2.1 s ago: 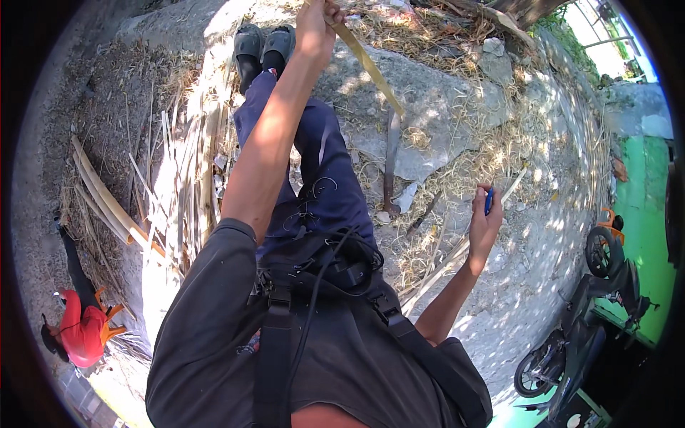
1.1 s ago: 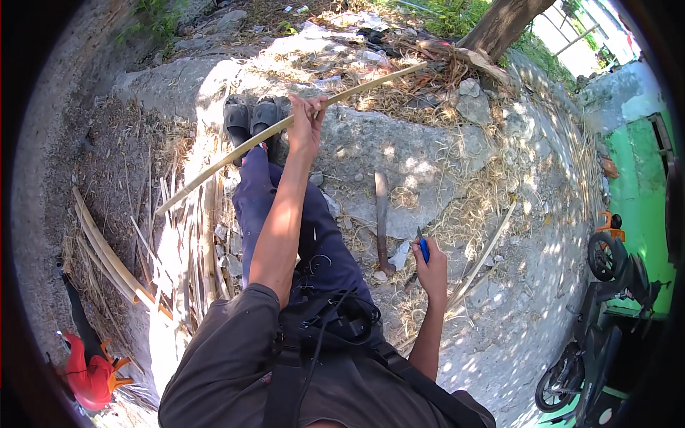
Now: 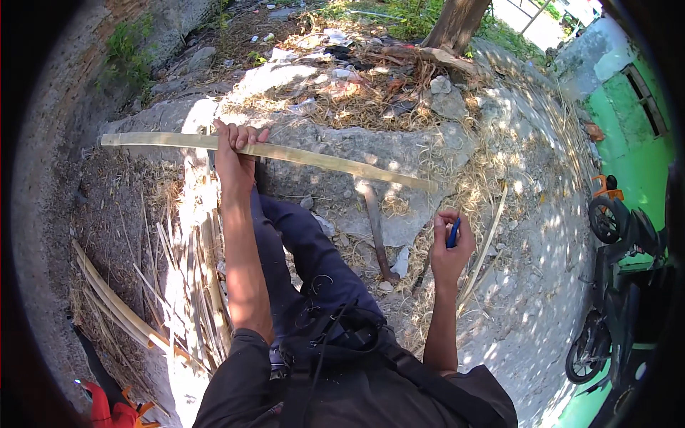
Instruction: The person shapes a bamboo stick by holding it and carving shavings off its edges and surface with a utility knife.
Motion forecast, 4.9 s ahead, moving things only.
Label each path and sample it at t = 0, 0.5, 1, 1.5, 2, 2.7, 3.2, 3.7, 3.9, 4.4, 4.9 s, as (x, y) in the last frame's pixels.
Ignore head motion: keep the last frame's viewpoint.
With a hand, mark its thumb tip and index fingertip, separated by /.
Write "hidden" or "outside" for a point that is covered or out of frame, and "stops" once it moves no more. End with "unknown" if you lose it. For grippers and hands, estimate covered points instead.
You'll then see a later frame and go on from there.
long flat bamboo strip: (273, 152) (241, 168) (242, 103) (255, 216) (251, 309) (206, 370) (212, 371) stops
blue utility knife: (454, 232) (419, 218) (417, 225) (396, 282) (326, 395) (303, 422) outside outside outside (300, 422) (303, 425)
left hand: (215, 122)/(231, 144) (167, 121)/(187, 139) (188, 84)/(242, 69) (213, 143)/(225, 170) (200, 236)/(213, 266) (133, 315)/(146, 334) (136, 316)/(154, 336) (141, 311)/(157, 335) (146, 307)/(162, 333) stops
right hand: (437, 218)/(441, 217) (397, 231)/(399, 220) (385, 225)/(386, 219) (403, 276)/(388, 265) (330, 413)/(315, 391) outside/(293, 424) outside outside/(298, 427) outside outside/(286, 419) outside/(290, 421)

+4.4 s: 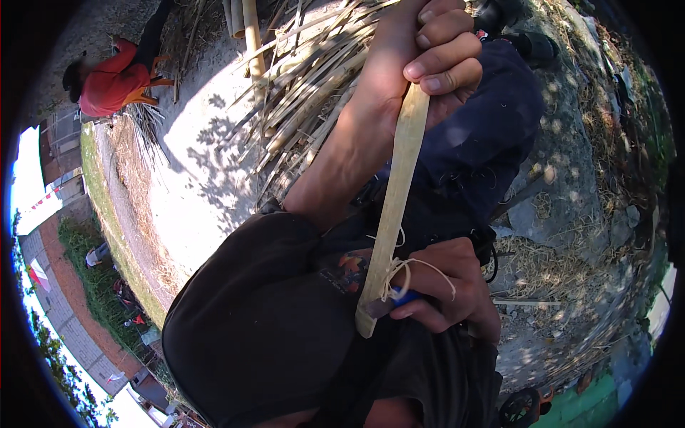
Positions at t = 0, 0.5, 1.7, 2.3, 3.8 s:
long flat bamboo strip: (409, 134) (400, 130) (414, 137) (565, 133) (564, 217)
blue utility knife: (400, 299) (398, 303) (401, 297) (430, 312) (443, 329)
left hand: outside/(424, 18) outside/(418, 12) outside/(442, 20) (620, 65)/(635, 104) (647, 152)/(638, 179)
right hand: (389, 317)/(390, 278) (386, 323)/(388, 284) (386, 314)/(392, 275) (413, 325)/(430, 294) (412, 343)/(439, 320)

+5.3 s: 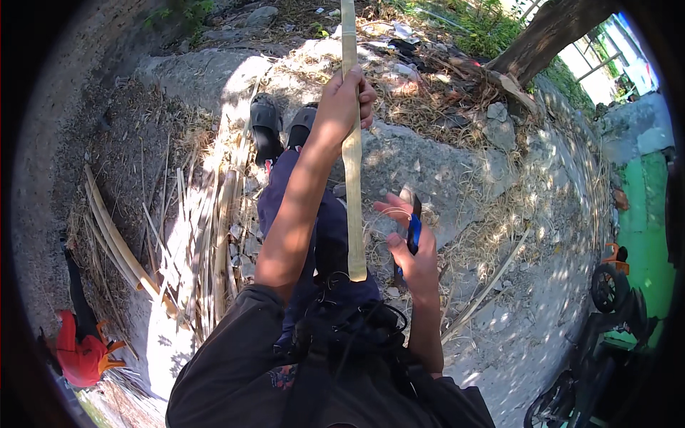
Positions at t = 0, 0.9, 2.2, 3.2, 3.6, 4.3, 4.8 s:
long flat bamboo strip: (351, 123) (350, 138) (354, 158) (382, 169) (373, 180) (371, 192) (371, 193)
blue utility knife: (414, 230) (411, 229) (404, 235) (448, 207) (440, 243) (383, 236) (374, 275)
left hand: (358, 68)/(362, 86) (377, 93)/(356, 105) (379, 102)/(363, 119) (392, 101)/(394, 126) (388, 102)/(390, 125) (394, 108)/(394, 134) (391, 106)/(393, 127)
right hand: (390, 239)/(397, 201) (380, 231)/(385, 230) (372, 238)/(376, 234) (426, 193)/(428, 192) (455, 247)/(427, 228) (381, 250)/(387, 227) (365, 288)/(370, 266)

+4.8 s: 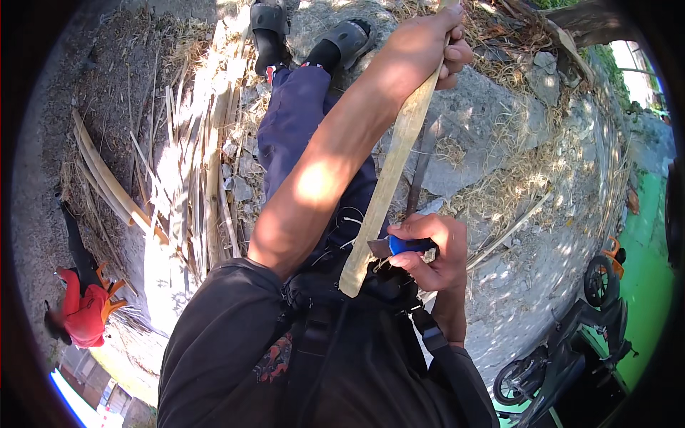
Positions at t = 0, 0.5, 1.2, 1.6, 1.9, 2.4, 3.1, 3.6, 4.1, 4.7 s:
long flat bamboo strip: (410, 123) (409, 116) (415, 82) (380, 54) (379, 71) (396, 72) (407, 70) (404, 70) (397, 62) (403, 56)
blue utility knife: (400, 245) (398, 241) (425, 229) (416, 245) (448, 200) (389, 255) (415, 204) (414, 213) (401, 192) (419, 206)
left hand: (457, 10)/(458, 38) (453, 7)/(459, 34) outside/(447, 5) outside outside outside outside outside outside outside
right hand: (386, 261)/(397, 231) (380, 253)/(397, 225) (376, 244)/(383, 219) (384, 260)/(390, 216) (460, 204)/(428, 177) (374, 270)/(379, 241) (396, 212)/(403, 186) (395, 232)/(400, 198) (378, 201)/(391, 171) (435, 212)/(395, 195)

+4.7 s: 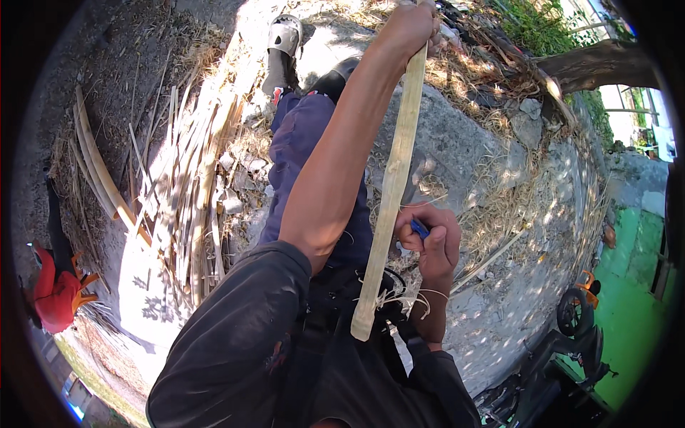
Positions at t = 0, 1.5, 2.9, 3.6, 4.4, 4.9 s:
long flat bamboo strip: (410, 102) (414, 104) (404, 105) (391, 106) (400, 115) (386, 119)
blue utility knife: (418, 228) (406, 202) (379, 240) (360, 258) (385, 240) (360, 284)
left hand: (432, 7)/(433, 25) (444, 1)/(444, 29) outside/(442, 22) outside/(436, 16) outside/(431, 21) outside/(424, 11)
right hand: (433, 231)/(397, 219) (403, 188)/(395, 198) (370, 232)/(370, 234) (365, 238)/(365, 245) (376, 232)/(375, 239) (360, 281)/(346, 280)

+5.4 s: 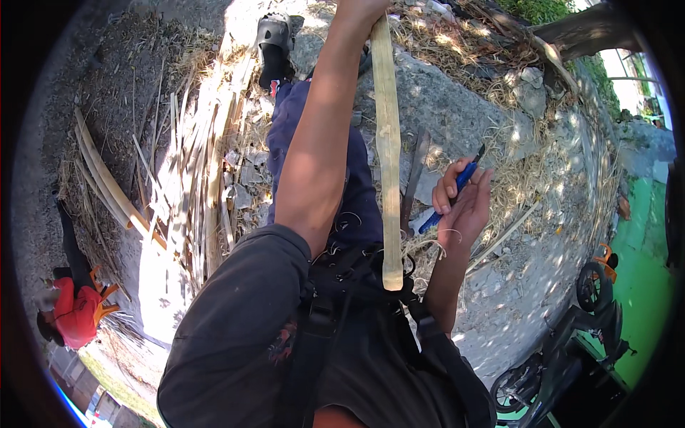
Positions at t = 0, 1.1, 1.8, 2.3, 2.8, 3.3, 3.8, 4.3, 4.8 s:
long flat bamboo strip: (385, 86) (491, 65) (455, 56) (436, 60) (435, 67) (433, 74) (429, 78) (417, 123) (413, 127)
blue utility knife: (459, 184) (460, 164) (447, 183) (443, 189) (442, 195) (430, 191) (429, 195) (441, 252) (421, 215)
left hand: outside (473, 82)/(472, 82) (450, 70)/(456, 77) (446, 65)/(446, 67) (449, 66)/(449, 66) (449, 65)/(445, 68) (445, 61)/(452, 64) (439, 66)/(443, 80) (435, 69)/(437, 79)
right hand: (491, 174)/(460, 171) (439, 155)/(443, 139) (422, 173)/(425, 172) (428, 181)/(423, 179) (420, 186)/(431, 168) (409, 184)/(407, 188) (418, 182)/(411, 181) (428, 246)/(428, 234) (413, 213)/(418, 204)

